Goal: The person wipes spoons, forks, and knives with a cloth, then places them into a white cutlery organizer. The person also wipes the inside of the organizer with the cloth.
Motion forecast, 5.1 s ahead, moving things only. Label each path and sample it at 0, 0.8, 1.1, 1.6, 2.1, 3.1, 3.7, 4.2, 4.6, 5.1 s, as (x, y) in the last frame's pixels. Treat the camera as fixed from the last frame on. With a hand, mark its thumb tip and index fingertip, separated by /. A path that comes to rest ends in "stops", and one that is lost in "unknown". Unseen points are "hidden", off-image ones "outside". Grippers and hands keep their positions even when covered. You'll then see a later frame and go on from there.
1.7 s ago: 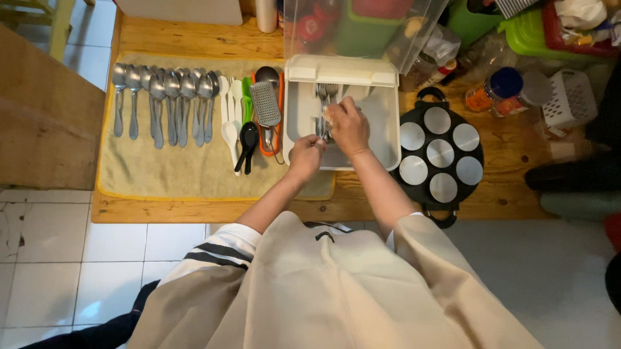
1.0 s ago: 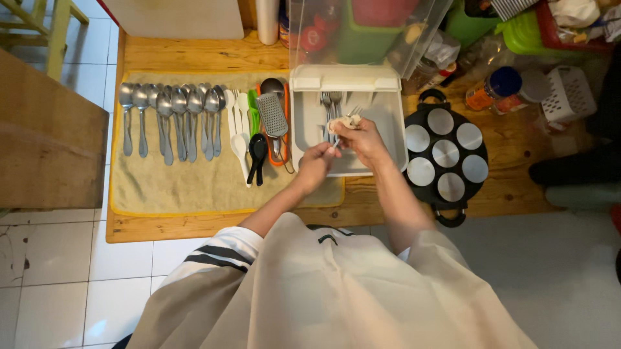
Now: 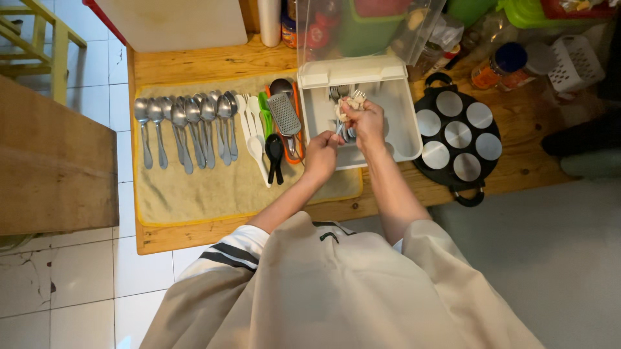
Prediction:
small crumpled beige cloth: (348, 107) (340, 118) (359, 105) (341, 126) (311, 139) (370, 141) (365, 142) (364, 141) (372, 140) (370, 142)
metal fork: (347, 114) (345, 107) (355, 106) (342, 103) (294, 119) (187, 175) stops
left hand: (335, 137)/(344, 144) (333, 130)/(342, 139) (331, 139)/(338, 155) (324, 137)/(323, 140) (294, 118)/(298, 117) (184, 174)/(190, 176) (186, 178)/(189, 183) (240, 126)/(251, 135) (349, 120)/(344, 122) (348, 118)/(344, 118)
right hand: (341, 102)/(345, 100) (339, 109)/(332, 106) (350, 95)/(358, 90) (330, 124)/(353, 94) (302, 144)/(311, 108) (362, 138)/(373, 123) (357, 139)/(362, 127) (354, 140)/(362, 129) (366, 137)/(373, 130) (363, 140)/(367, 132)

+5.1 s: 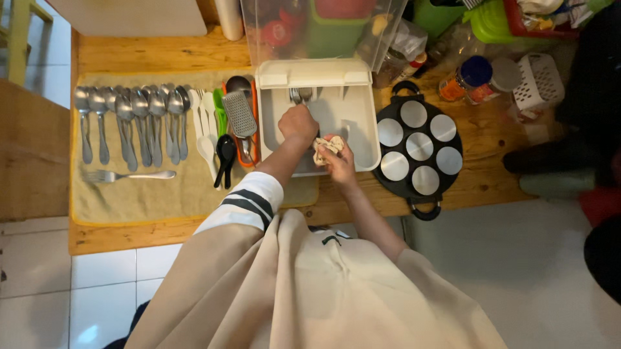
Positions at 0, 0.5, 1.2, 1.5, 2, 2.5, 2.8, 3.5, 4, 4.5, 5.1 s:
small crumpled beige cloth: (328, 148) (337, 139) (317, 122) (314, 125) (321, 118) (326, 124) (295, 138) (285, 162) (284, 156) (311, 157) (308, 160)
metal fork: hidden (300, 114) (320, 130) (315, 130) (310, 134) (282, 128) (296, 128) (290, 164) (253, 135) (158, 161) (136, 188)
left hand: (309, 121)/(305, 121) (303, 127)/(302, 129) (310, 158)/(314, 152) (307, 157)/(311, 153) (298, 156)/(301, 154) (274, 152)/(280, 152) (287, 154)/(292, 157) (267, 127)/(266, 128) (220, 112)/(217, 112) (113, 158)/(116, 162) (97, 188)/(94, 190)
right hand: (320, 146)/(326, 138) (336, 136)/(336, 128) (326, 115)/(331, 106) (328, 109)/(325, 105) (313, 114)/(326, 99) (330, 118)/(325, 117) (297, 130)/(294, 124) (273, 161)/(283, 111) (284, 155)/(286, 120) (307, 154)/(307, 144) (303, 157)/(304, 150)

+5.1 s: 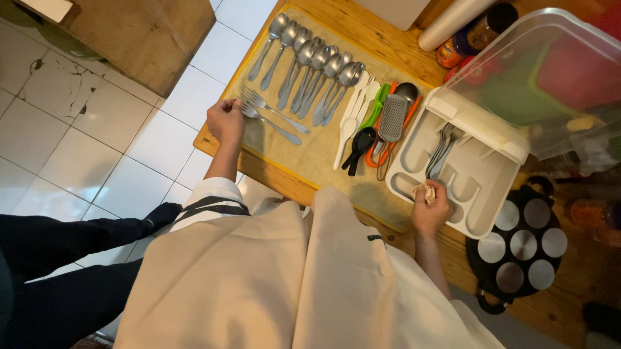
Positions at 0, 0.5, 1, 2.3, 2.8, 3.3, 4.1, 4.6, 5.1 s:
small crumpled beige cloth: (425, 193) (426, 194) (436, 193) (474, 182) (469, 166) (496, 163) (472, 162) (474, 174) (450, 176)
metal fork: hidden hidden hidden (465, 162) (460, 165) (443, 159) (453, 167) (449, 156) (444, 182)
left hand: (241, 102)/(237, 102) (256, 102)/(239, 90) (432, 160)/(436, 155) (447, 169)/(448, 175) (440, 179)/(441, 184) (421, 170)/(423, 177) (439, 176)/(436, 181) (433, 169)/(433, 175) (460, 158)/(457, 148)
right hand: (422, 187)/(428, 182) (418, 190)/(427, 182) (430, 186)/(440, 185) (490, 178)/(484, 175) (470, 160)/(497, 155) (511, 160)/(502, 152) (472, 153)/(483, 150) (479, 167)/(481, 157) (447, 170)/(482, 151)

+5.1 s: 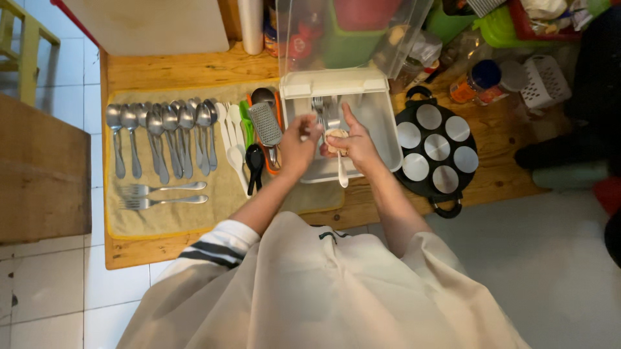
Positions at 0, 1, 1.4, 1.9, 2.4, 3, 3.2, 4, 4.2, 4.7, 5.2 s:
small crumpled beige cloth: (336, 141) (321, 158) (342, 158) (352, 149) (351, 152) (354, 152) (357, 152) (351, 151) (349, 152) (357, 147) (357, 125)
metal fork: (338, 147) (292, 133) (245, 126) (161, 184) (165, 204) (170, 211) stops
metal fork: hidden hidden hidden hidden hidden hidden hidden hidden hidden (328, 117) (348, 137)
left hand: (321, 127)/(316, 120) (268, 109)/(266, 109) (208, 111)/(206, 115) (126, 185)/(126, 186) (131, 207)/(131, 207) (136, 215)/(120, 215) (133, 187)/(117, 181) (325, 120)/(322, 120) (323, 119)/(320, 119) (328, 122)/(326, 127) (340, 149)/(346, 155)
right hand: (328, 139)/(345, 105) (314, 161)/(315, 118) (333, 159)/(334, 132) (344, 145)/(347, 140) (343, 147)/(345, 142) (346, 147)/(348, 142) (349, 147)/(352, 141) (350, 148)/(352, 139) (348, 148)/(349, 140) (364, 136)/(359, 133) (348, 126)/(351, 121)

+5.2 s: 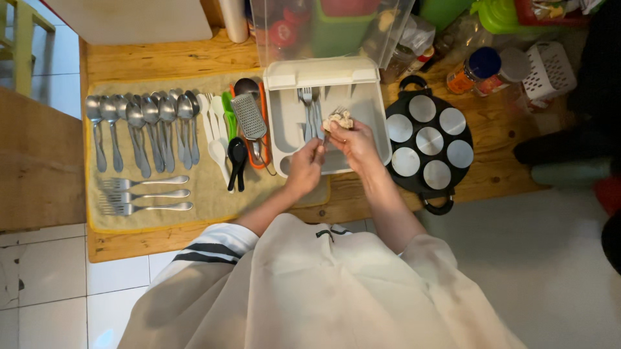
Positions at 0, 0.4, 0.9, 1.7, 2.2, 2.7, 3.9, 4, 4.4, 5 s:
small crumpled beige cloth: (339, 121) (341, 115) (314, 136) (319, 148) (304, 161) (335, 150) stops
metal fork: (329, 134) (326, 134) (309, 131) (309, 135) (273, 137) (192, 130) (135, 188) (140, 187) (147, 183) (147, 183)
left hand: (320, 146)/(326, 153) (315, 149)/(320, 156) (308, 142)/(317, 151) (300, 149)/(304, 148) (289, 131)/(286, 135) (200, 120)/(202, 125) (145, 173)/(144, 181) (144, 174)/(145, 180) (146, 164)/(149, 173) (310, 121)/(308, 123)
right hand: (328, 122)/(333, 116) (328, 113)/(345, 96) (318, 130)/(313, 123) (310, 143)/(333, 111) (294, 161)/(299, 126) (328, 151)/(329, 132) (328, 148)/(329, 134) (328, 149)/(328, 135) (321, 152)/(322, 140) (329, 149)/(335, 138)

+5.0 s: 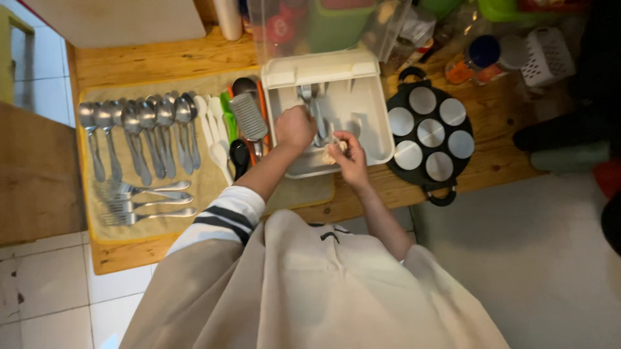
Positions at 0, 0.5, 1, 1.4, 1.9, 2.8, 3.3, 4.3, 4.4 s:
small crumpled beige cloth: (336, 150) (335, 152) (341, 148) (342, 121) (345, 112) (336, 124) (315, 134) (308, 152) (304, 155)
metal fork: hidden hidden (308, 109) (333, 118) (335, 127) (321, 137) (317, 121) (276, 131) (272, 135)
left hand: (309, 118)/(307, 121) (305, 114)/(305, 117) (311, 114)/(307, 116) (328, 135)/(329, 136) (324, 145)/(326, 145) (311, 154)/(312, 148) (305, 141)/(310, 142) (249, 111)/(247, 111) (244, 115)/(242, 115)
right hand: (330, 146)/(336, 135) (330, 148)/(341, 144) (339, 143)/(344, 137) (348, 114)/(352, 109) (339, 106)/(364, 91) (330, 131)/(327, 129) (315, 124)/(322, 113) (298, 155)/(296, 120) (295, 159)/(291, 125)

